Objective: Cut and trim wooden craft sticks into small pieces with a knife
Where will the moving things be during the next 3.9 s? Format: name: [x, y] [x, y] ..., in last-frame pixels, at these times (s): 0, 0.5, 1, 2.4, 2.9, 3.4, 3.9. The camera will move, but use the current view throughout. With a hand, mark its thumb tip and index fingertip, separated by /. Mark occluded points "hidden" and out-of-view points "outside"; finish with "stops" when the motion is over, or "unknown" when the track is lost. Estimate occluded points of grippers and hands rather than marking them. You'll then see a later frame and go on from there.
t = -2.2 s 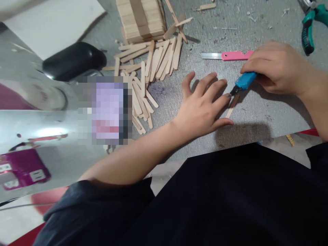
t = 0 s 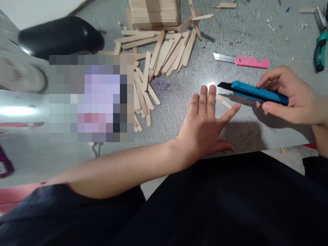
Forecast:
blue and black utility knife: [264, 87] [270, 91] [262, 103] [245, 111] [246, 108] [251, 104] [255, 118]
wooden craft stick: [222, 101] [226, 99] [227, 97] [232, 103] [232, 104] [230, 104] [224, 114]
left hand: [231, 143]/[238, 102] [233, 140]/[241, 101] [238, 138]/[237, 97] [241, 140]/[238, 100] [240, 137]/[237, 101] [237, 138]/[238, 100] [243, 144]/[259, 136]

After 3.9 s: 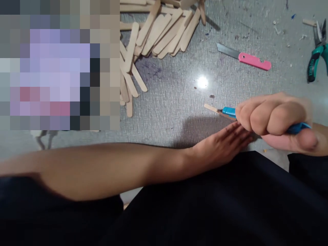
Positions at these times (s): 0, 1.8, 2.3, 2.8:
blue and black utility knife: [261, 119] [256, 132] [255, 119] [283, 149]
wooden craft stick: [219, 112] [229, 122] [223, 116] [233, 117]
left hand: [236, 145]/[251, 137] [232, 144]/[242, 132] [236, 144]/[240, 134] [232, 115]/[225, 117]
right hand: [313, 141]/[284, 140] [268, 164]/[289, 171] [308, 133]/[291, 143] outside/[320, 201]

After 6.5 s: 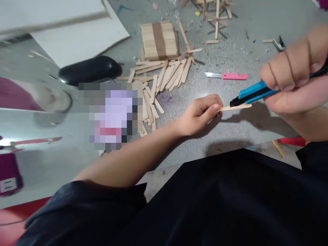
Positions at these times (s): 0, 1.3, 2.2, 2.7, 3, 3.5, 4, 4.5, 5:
blue and black utility knife: [277, 83] [254, 74] [226, 93] [223, 80] [223, 82] [225, 100] [232, 111] [233, 111] [236, 117]
wooden craft stick: [235, 107] [213, 82] [208, 76] [200, 78] [192, 74] [195, 80] [207, 90] [208, 92] [214, 98]
left hand: [223, 108]/[216, 119] [201, 84]/[205, 105] [200, 80]/[203, 89] [205, 85]/[208, 91] [200, 83]/[198, 75] [203, 88]/[200, 87] [210, 97]/[210, 85] [213, 98]/[212, 86] [215, 110]/[215, 91]

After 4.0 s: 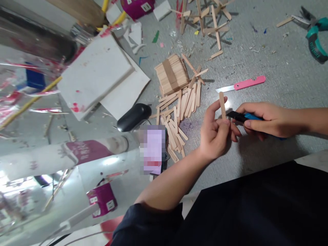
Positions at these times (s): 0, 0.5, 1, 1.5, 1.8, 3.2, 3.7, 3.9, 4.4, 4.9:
blue and black utility knife: [256, 123] [257, 122] [262, 128] [265, 130] [267, 130] [266, 131] [266, 131] [265, 126] [265, 122] [265, 120]
wooden craft stick: [223, 108] [225, 109] [233, 111] [236, 111] [236, 111] [237, 113] [237, 111] [237, 108] [253, 142] [254, 142]
left hand: [229, 116]/[225, 99] [232, 116]/[228, 98] [236, 124]/[232, 102] [237, 126]/[235, 103] [236, 126]/[236, 103] [236, 128]/[236, 104] [236, 127]/[237, 104] [234, 128]/[236, 105] [244, 127]/[243, 121] [252, 139]/[243, 133]
right hand: [238, 130]/[234, 127] [236, 126]/[227, 123] [243, 128]/[235, 125] [233, 120]/[244, 128] [232, 120]/[247, 128] [230, 120]/[243, 132] [231, 120]/[247, 128] [232, 113]/[238, 116] [231, 110]/[241, 110] [232, 101]/[242, 100]

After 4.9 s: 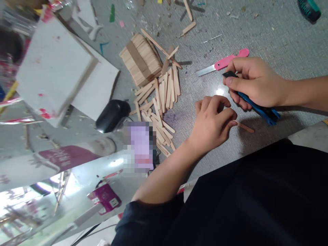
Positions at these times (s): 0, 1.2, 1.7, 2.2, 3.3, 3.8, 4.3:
blue and black utility knife: [252, 101] [257, 99] [257, 107] [255, 101] hidden [259, 100] [261, 76]
wooden craft stick: [243, 126] [225, 108] [227, 111] [224, 110] [223, 111] [220, 109] [215, 105]
left hand: [241, 124]/[233, 118] [215, 100]/[213, 110] [224, 102]/[219, 109] [220, 102]/[219, 109] [221, 102]/[217, 111] [217, 97]/[214, 109] [211, 93]/[212, 107]
right hand: [213, 83]/[224, 81] [225, 89]/[240, 98] [231, 112]/[248, 114] [233, 108]/[246, 113] [237, 107]/[243, 111] [236, 106]/[241, 109] [237, 90]/[238, 90]

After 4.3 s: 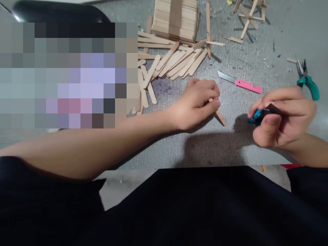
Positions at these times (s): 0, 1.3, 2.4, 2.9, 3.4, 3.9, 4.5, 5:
blue and black utility knife: [260, 115] [253, 112] [244, 138] [246, 128] [244, 127] [243, 129] [243, 130] [243, 131]
wooden craft stick: [217, 113] [221, 112] [216, 114] [217, 120] [218, 120] stops
left hand: [218, 101]/[209, 111] [223, 100]/[208, 110] [220, 104]/[207, 115] [218, 109]/[208, 116] [217, 113]/[208, 118] [222, 110]/[211, 117] stops
right hand: [241, 114]/[239, 113] [239, 125]/[234, 122] [232, 155]/[212, 138] [225, 124]/[238, 128] [224, 123]/[233, 131] [225, 124]/[227, 128] [227, 127]/[228, 132] [229, 127]/[229, 133]

